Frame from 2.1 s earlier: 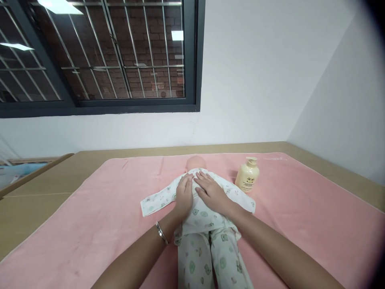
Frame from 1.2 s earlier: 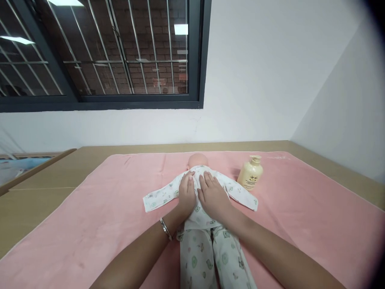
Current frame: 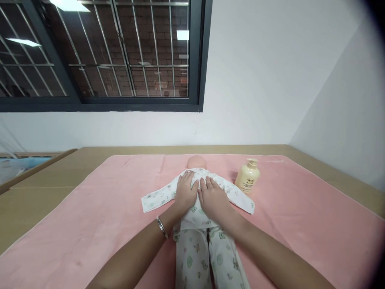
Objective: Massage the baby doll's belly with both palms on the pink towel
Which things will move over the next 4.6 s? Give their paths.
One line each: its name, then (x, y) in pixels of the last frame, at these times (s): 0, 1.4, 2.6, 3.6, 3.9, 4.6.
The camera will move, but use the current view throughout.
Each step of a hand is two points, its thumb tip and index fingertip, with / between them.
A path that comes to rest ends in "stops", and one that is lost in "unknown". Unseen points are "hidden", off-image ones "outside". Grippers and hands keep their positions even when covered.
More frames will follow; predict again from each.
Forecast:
right hand: (199, 189)/(201, 177) (201, 181)/(202, 172) (199, 193)/(198, 182) (200, 185)/(202, 172) (200, 185)/(202, 173) unknown

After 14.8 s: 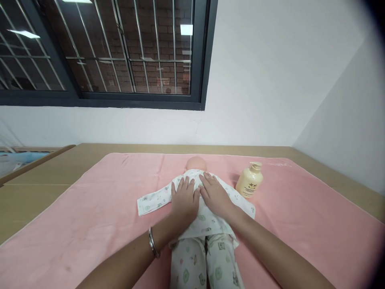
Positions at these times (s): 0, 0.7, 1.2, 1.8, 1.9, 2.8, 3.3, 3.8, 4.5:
left hand: (196, 188)/(195, 180) (192, 183)/(191, 174) (189, 186)/(185, 171) (197, 196)/(197, 181) (198, 199)/(198, 183) (230, 152)/(238, 152) (220, 170)/(228, 171) (190, 172)/(200, 171) (175, 166)/(200, 164)
right hand: (201, 188)/(199, 177) (204, 182)/(204, 170) (198, 189)/(198, 174) (198, 194)/(195, 180) (201, 198)/(197, 182) (253, 168)/(248, 159) (248, 164)/(250, 169) (239, 169)/(248, 165) (172, 272)/(173, 212)

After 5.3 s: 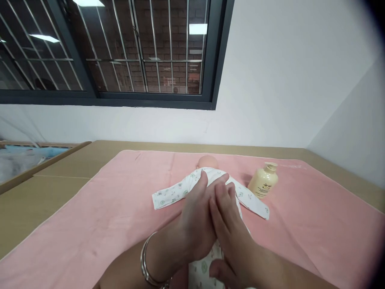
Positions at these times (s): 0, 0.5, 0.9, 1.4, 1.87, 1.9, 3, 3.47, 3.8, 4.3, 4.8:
right hand: (206, 268)/(215, 205) (221, 232)/(220, 187) (206, 246)/(201, 200) (213, 194)/(203, 181) (213, 179)/(210, 171) (214, 179)/(212, 171) (212, 182)/(213, 172) (212, 182)/(212, 170) (214, 180)/(214, 171) (213, 189)/(209, 180) (215, 183)/(213, 175)

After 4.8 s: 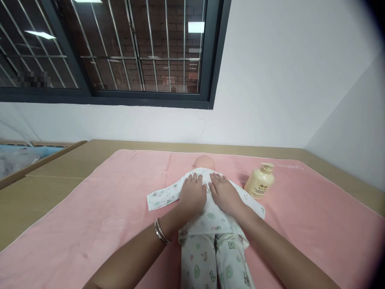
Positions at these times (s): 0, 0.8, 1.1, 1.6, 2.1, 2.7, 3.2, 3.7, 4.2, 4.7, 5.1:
left hand: (204, 184)/(202, 176) (202, 181)/(204, 174) (203, 182)/(205, 175) (202, 183)/(203, 176) (204, 182)/(203, 174) (203, 182)/(202, 173) (204, 184)/(205, 176) (203, 183)/(201, 172) (203, 183)/(202, 173) (205, 187)/(206, 177) (198, 177)/(197, 169)

